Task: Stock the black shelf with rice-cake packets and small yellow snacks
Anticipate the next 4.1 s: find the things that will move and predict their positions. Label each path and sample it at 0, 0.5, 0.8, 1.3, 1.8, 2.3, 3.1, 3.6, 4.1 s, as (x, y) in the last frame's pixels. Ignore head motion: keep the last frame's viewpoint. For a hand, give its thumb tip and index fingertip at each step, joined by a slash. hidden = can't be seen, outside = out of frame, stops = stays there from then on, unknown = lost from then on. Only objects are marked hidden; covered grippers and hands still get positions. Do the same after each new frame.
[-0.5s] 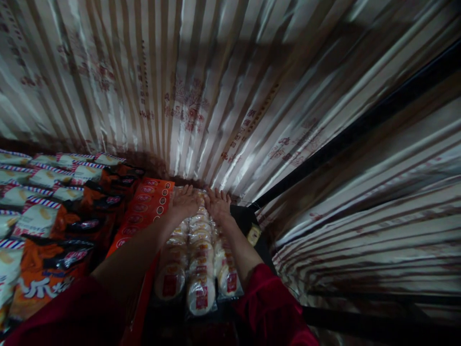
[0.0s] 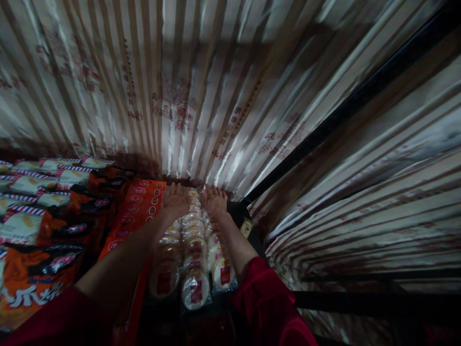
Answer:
left hand: (190, 198)/(187, 189) (188, 199)/(184, 192) (189, 204)/(186, 193) (208, 279)/(210, 253) (189, 318)/(196, 284) (176, 292)/(176, 268) (177, 295)/(176, 268) stops
right hand: (203, 193)/(206, 186) (200, 196)/(201, 190) (196, 203)/(196, 195) (234, 242)/(238, 225) (211, 262)/(211, 241) (157, 216)/(160, 201) (160, 216)/(164, 203) stops

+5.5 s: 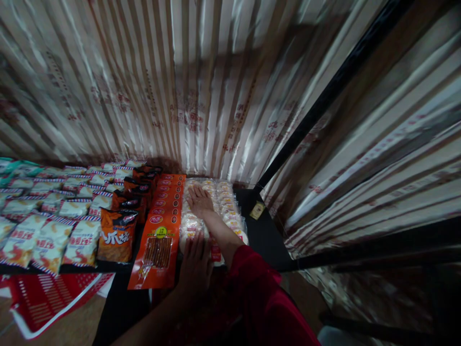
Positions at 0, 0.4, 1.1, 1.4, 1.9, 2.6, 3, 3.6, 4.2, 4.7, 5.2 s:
left hand: (208, 260)/(210, 240) (208, 261)/(212, 242) (211, 260)/(212, 239) (212, 261)/(213, 240) (217, 264)/(218, 245) (216, 270)/(217, 252) (217, 269)/(219, 250) (212, 266)/(213, 246) (183, 187)/(186, 188) (184, 179)/(189, 179) (188, 177)/(191, 179)
right hand: (188, 198)/(189, 189) (188, 198)/(190, 189) (189, 196)/(191, 188) (194, 196)/(196, 186) (196, 205)/(198, 195) (236, 244)/(243, 229) (233, 243)/(239, 226) (235, 242)/(240, 225) (210, 189)/(206, 185) (198, 179)/(195, 178) (198, 178)/(195, 179)

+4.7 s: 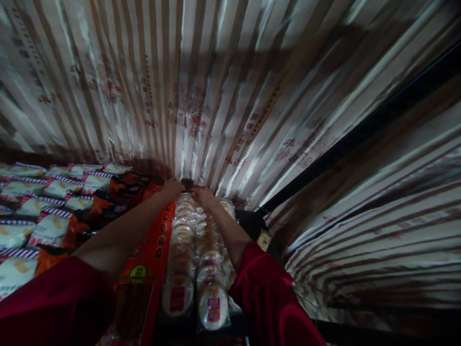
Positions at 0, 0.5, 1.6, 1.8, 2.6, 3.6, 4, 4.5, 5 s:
left hand: (178, 193)/(184, 193) (182, 192)/(185, 194) (183, 192)/(187, 193) (183, 193)/(189, 195) (184, 196)/(187, 198) (185, 196)/(187, 198) (185, 196)/(187, 195) (183, 194)/(186, 196) (179, 202)/(181, 205)
right hand: (194, 195)/(190, 192) (194, 194)/(190, 194) (193, 201)/(192, 201) (193, 203)/(193, 201) unknown

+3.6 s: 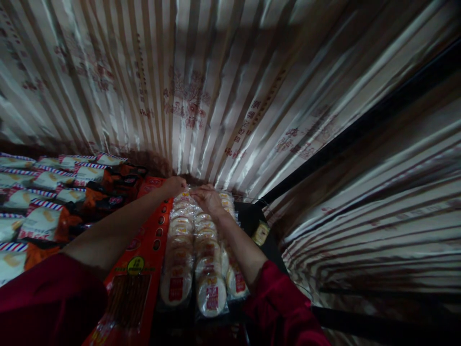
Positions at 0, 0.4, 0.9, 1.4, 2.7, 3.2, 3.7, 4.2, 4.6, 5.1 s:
left hand: (183, 188)/(185, 190) (182, 188)/(185, 187) (181, 186)/(183, 188) (176, 194)/(179, 197) (177, 196)/(179, 198) (176, 199)/(177, 199) (175, 202)/(176, 203) (176, 201)/(176, 202) (175, 202)/(177, 201) (173, 204)/(172, 203)
right hand: (192, 197)/(190, 197) (192, 200)/(191, 201) (194, 197)/(191, 201) (195, 196)/(191, 198) (193, 205)/(190, 205) (196, 202)/(192, 203) (195, 203)/(191, 202) (190, 214)/(188, 213) (191, 210)/(189, 212) (193, 208)/(190, 210)

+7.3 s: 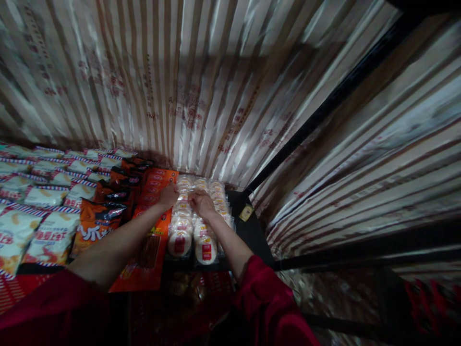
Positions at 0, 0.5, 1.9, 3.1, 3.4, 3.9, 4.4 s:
left hand: (175, 193)/(177, 190) (172, 194)/(173, 193) (175, 199)/(177, 202) (173, 200)/(174, 200) (174, 204)/(176, 208) stops

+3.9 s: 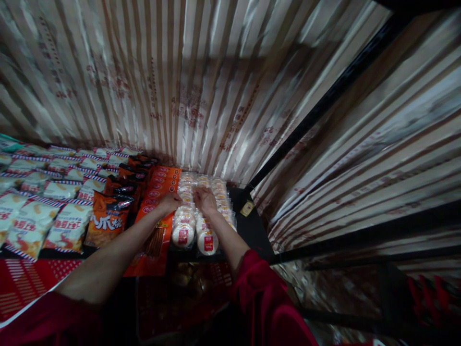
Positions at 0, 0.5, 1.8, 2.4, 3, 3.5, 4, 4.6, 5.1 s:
right hand: (196, 195)/(193, 193) (196, 201)/(193, 200) (196, 200)/(195, 201) (196, 200)/(195, 201) (196, 200)/(195, 201) (195, 206)/(193, 205) stops

